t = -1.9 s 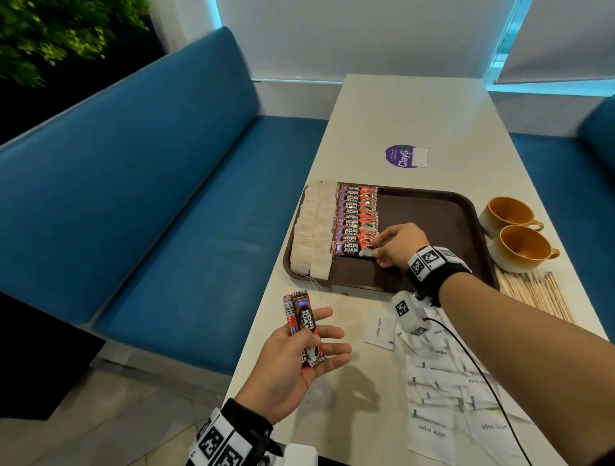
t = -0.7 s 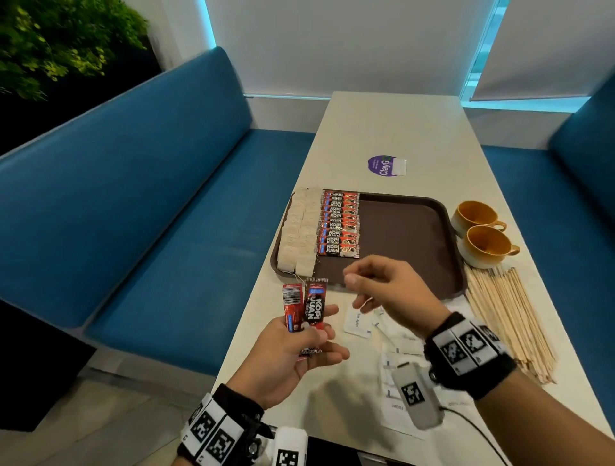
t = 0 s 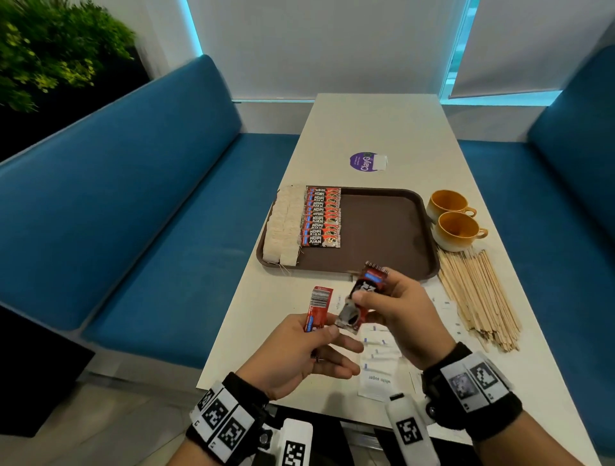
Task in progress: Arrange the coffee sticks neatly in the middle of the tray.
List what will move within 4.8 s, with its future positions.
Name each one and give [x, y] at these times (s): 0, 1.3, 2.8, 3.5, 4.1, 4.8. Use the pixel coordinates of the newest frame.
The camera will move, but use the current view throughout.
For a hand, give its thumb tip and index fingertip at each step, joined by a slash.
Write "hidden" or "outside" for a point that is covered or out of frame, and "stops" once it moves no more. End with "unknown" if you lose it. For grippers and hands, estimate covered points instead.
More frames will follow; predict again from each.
red and black Kopi Juan coffee stick: [361, 296] [324, 276] [319, 248] stops
red and black Kopi Juan coffee stick: [317, 312] [254, 285] [284, 300] [308, 276] [339, 294] [329, 252]
left hand: [338, 325]/[350, 328] [284, 285]/[289, 287] [271, 309]/[279, 308] [291, 292]/[286, 284] [310, 293]/[303, 285] [294, 282]/[297, 265]
right hand: [353, 297]/[356, 288] [351, 280]/[351, 269] [329, 251]/[337, 244] [334, 263]/[334, 263] [365, 296]/[363, 289] [350, 259]/[350, 254]

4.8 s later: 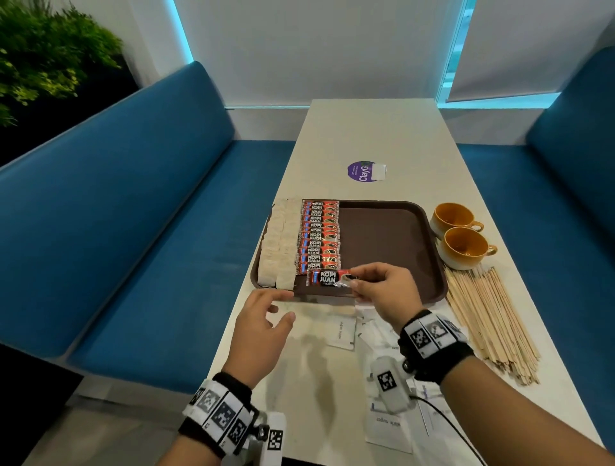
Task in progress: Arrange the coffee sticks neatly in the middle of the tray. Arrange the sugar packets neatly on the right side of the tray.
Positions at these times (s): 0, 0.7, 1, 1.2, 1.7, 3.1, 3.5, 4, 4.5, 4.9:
red and black Kopi Juan coffee stick: [329, 278] [318, 276] stops
bunch of white sugar packets: [382, 346] [382, 346] [382, 346] [382, 346] [382, 346] [360, 363] [362, 366] [356, 384] [350, 434] [334, 403]
left hand: [292, 313]/[294, 295] [325, 302]/[310, 278] [327, 301]/[309, 281] [328, 302]/[309, 285] [319, 294]/[311, 286] [356, 426]/[378, 357] [356, 415]/[381, 354] [366, 417]/[362, 380] [351, 446]/[351, 407] [334, 404]/[325, 404]
right hand: [352, 285]/[352, 279] [330, 278]/[334, 272] [330, 279]/[337, 272] [329, 281]/[336, 274] [348, 270]/[350, 268] [395, 381]/[389, 355] [425, 358]/[422, 330] [414, 389]/[409, 367] [397, 376]/[411, 352] [407, 389]/[416, 375]

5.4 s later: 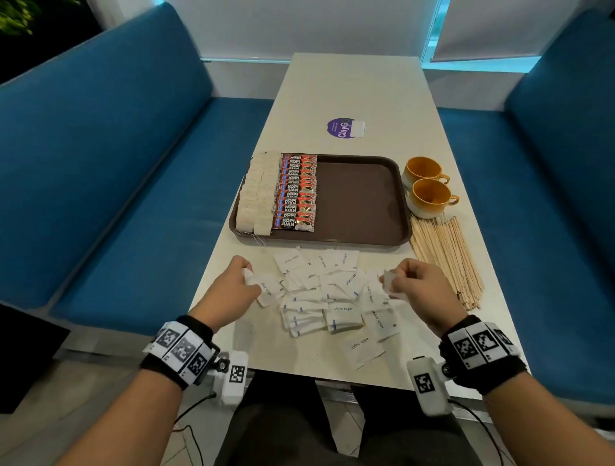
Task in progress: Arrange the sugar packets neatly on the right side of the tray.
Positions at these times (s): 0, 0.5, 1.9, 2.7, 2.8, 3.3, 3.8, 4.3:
bunch of white sugar packets: [256, 282] [266, 289] [297, 262] [279, 263] [275, 258] [281, 269] [312, 279] [307, 271]
bunch of white sugar packets: [392, 282] [386, 257] [395, 283] [351, 279] [345, 286] [354, 285] [401, 282] [406, 288]
left hand: [253, 288]/[254, 274] [277, 299]/[261, 282] [303, 265]/[288, 249] [291, 264]/[279, 266] [290, 259]/[284, 263] [293, 271]/[297, 246] [323, 280]/[306, 271] [316, 279]/[308, 270]
right hand: [392, 284]/[397, 287] [383, 263]/[372, 247] [394, 289]/[388, 278] [336, 295]/[339, 268] [337, 300]/[338, 274] [346, 285]/[356, 285] [403, 283]/[391, 272] [403, 294]/[389, 264]

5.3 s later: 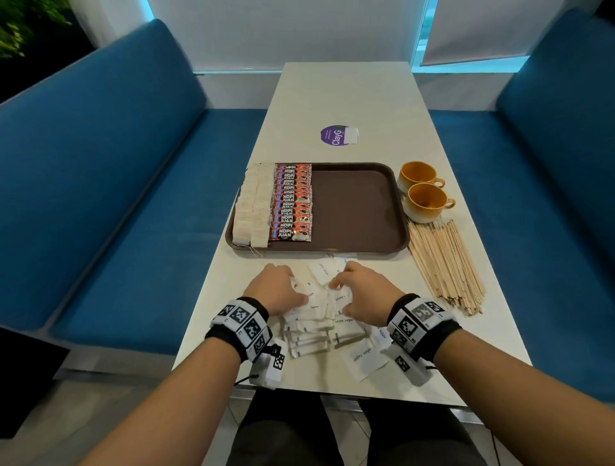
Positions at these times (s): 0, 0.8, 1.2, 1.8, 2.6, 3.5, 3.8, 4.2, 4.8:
bunch of white sugar packets: [299, 290] [277, 274] [258, 281] [291, 292] [284, 295] [302, 280] [312, 282] [327, 275] [340, 273]
bunch of white sugar packets: [342, 293] [373, 278] [369, 283] [330, 266] [326, 276] [380, 276] [381, 283] [377, 285] [368, 285]
left hand: [307, 298]/[291, 280] [283, 277]/[279, 270] [267, 288]/[269, 256] [305, 303]/[292, 283] [288, 311]/[289, 292] [313, 274]/[311, 270] [320, 277]/[319, 271] [352, 285]/[337, 267] [373, 299]/[351, 262]
right hand: [343, 308]/[329, 285] [358, 278]/[372, 274] [363, 283]/[356, 268] [321, 270]/[323, 262] [319, 286]/[327, 270] [372, 264]/[367, 253] [371, 269]/[367, 262] [371, 279]/[366, 256] [355, 281]/[342, 270]

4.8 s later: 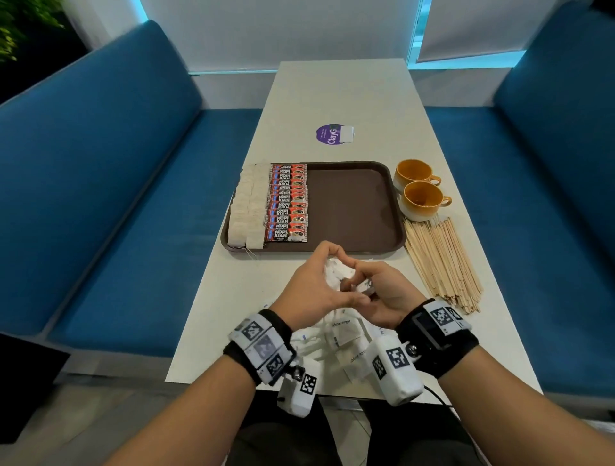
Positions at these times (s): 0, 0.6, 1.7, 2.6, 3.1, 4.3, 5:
bunch of white sugar packets: [334, 274] [275, 301] [258, 302] [328, 287] [330, 286] [296, 281] [326, 293]
bunch of white sugar packets: [363, 285] [324, 281] [324, 282] [408, 279] [386, 293] [392, 295] [363, 287]
left hand: [367, 300]/[345, 262] [281, 316]/[281, 288] [267, 300]/[264, 280] [327, 297]/[333, 278] [323, 289]/[340, 269] [307, 255]/[307, 258] [329, 307]/[328, 280]
right hand: [350, 281]/[337, 271] [314, 284]/[308, 293] [316, 290]/[324, 288] [400, 280]/[392, 273] [370, 312]/[385, 287] [383, 291]/[372, 279] [350, 302]/[361, 279]

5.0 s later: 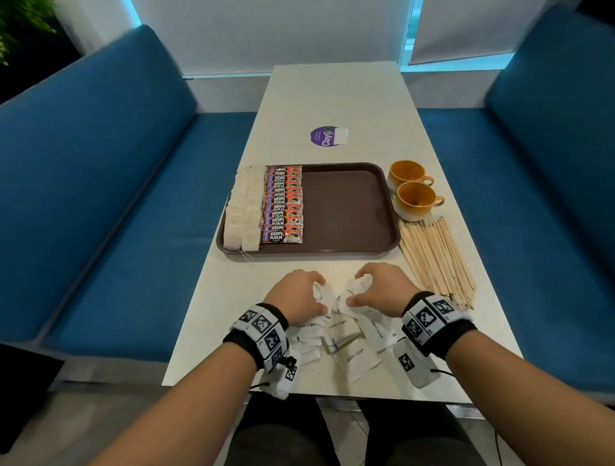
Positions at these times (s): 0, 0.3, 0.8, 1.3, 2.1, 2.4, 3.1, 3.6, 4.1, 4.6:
bunch of white sugar packets: [322, 294] [322, 293] [311, 289] [293, 293] [312, 300] [307, 299] [302, 297] [300, 300] [287, 301] [292, 310]
bunch of white sugar packets: [358, 287] [356, 289] [370, 279] [373, 288] hidden hidden hidden hidden hidden hidden
single white sugar packet: hidden hidden hidden hidden hidden hidden [313, 277] [325, 271] [326, 271] [333, 299]
left hand: [326, 308]/[324, 281] [326, 308]/[324, 286] [319, 297]/[312, 282] [302, 286]/[298, 269] [320, 289]/[324, 271] [315, 294]/[320, 257] [310, 289]/[316, 265] [316, 299]/[315, 269] [303, 299]/[300, 270] [317, 297]/[311, 286]
right hand: [346, 302]/[356, 279] [346, 307]/[354, 280] [358, 282]/[364, 273] [351, 283]/[349, 267] [332, 309]/[310, 276] [326, 305]/[304, 280] [314, 285]/[323, 273] [324, 271]/[335, 281] [330, 283]/[327, 272] [333, 304]/[340, 299]

